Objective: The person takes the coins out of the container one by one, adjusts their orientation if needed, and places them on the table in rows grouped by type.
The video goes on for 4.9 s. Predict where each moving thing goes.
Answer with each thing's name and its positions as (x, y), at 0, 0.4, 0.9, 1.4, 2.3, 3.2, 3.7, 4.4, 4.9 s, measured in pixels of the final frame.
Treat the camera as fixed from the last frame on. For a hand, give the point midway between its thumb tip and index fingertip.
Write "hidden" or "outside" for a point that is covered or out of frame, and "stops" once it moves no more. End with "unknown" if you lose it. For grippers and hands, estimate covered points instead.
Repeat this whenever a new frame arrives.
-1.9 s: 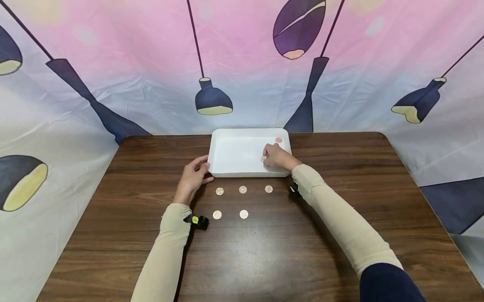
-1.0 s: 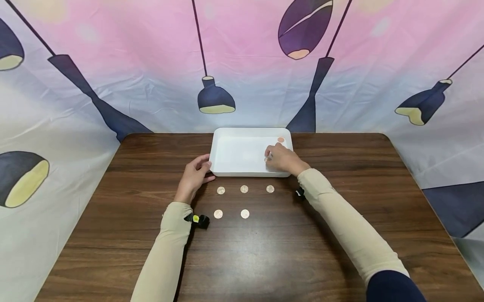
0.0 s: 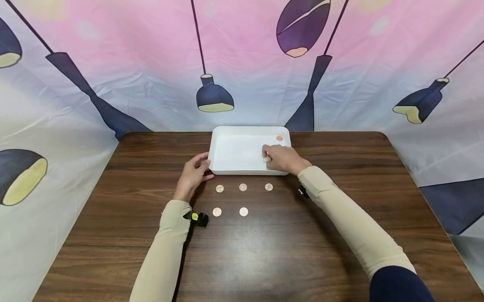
gold coin: (266, 159) (267, 159) (277, 172) (273, 208) (276, 199) (294, 185) stops
right hand: (262, 160) (261, 157) (274, 171) (271, 207) (273, 198) (291, 185) (292, 182) (275, 154) (276, 157)

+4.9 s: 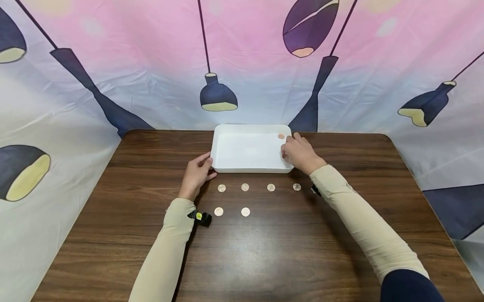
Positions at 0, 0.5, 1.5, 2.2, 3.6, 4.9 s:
copper coin: (277, 159) (269, 162) (266, 161) (269, 157) (274, 208) (273, 213)
right hand: (279, 157) (264, 161) (260, 160) (261, 155) (271, 208) (276, 175)

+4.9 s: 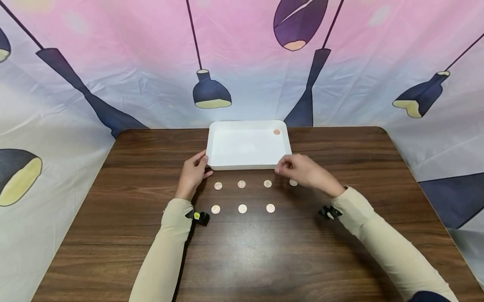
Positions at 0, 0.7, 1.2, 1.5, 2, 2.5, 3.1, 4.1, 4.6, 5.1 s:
copper coin: (277, 132) (271, 140) (267, 145) (265, 148) (265, 146) (264, 147) (264, 146) (290, 178) (302, 203) (298, 207)
right hand: (272, 171) (270, 144) unknown

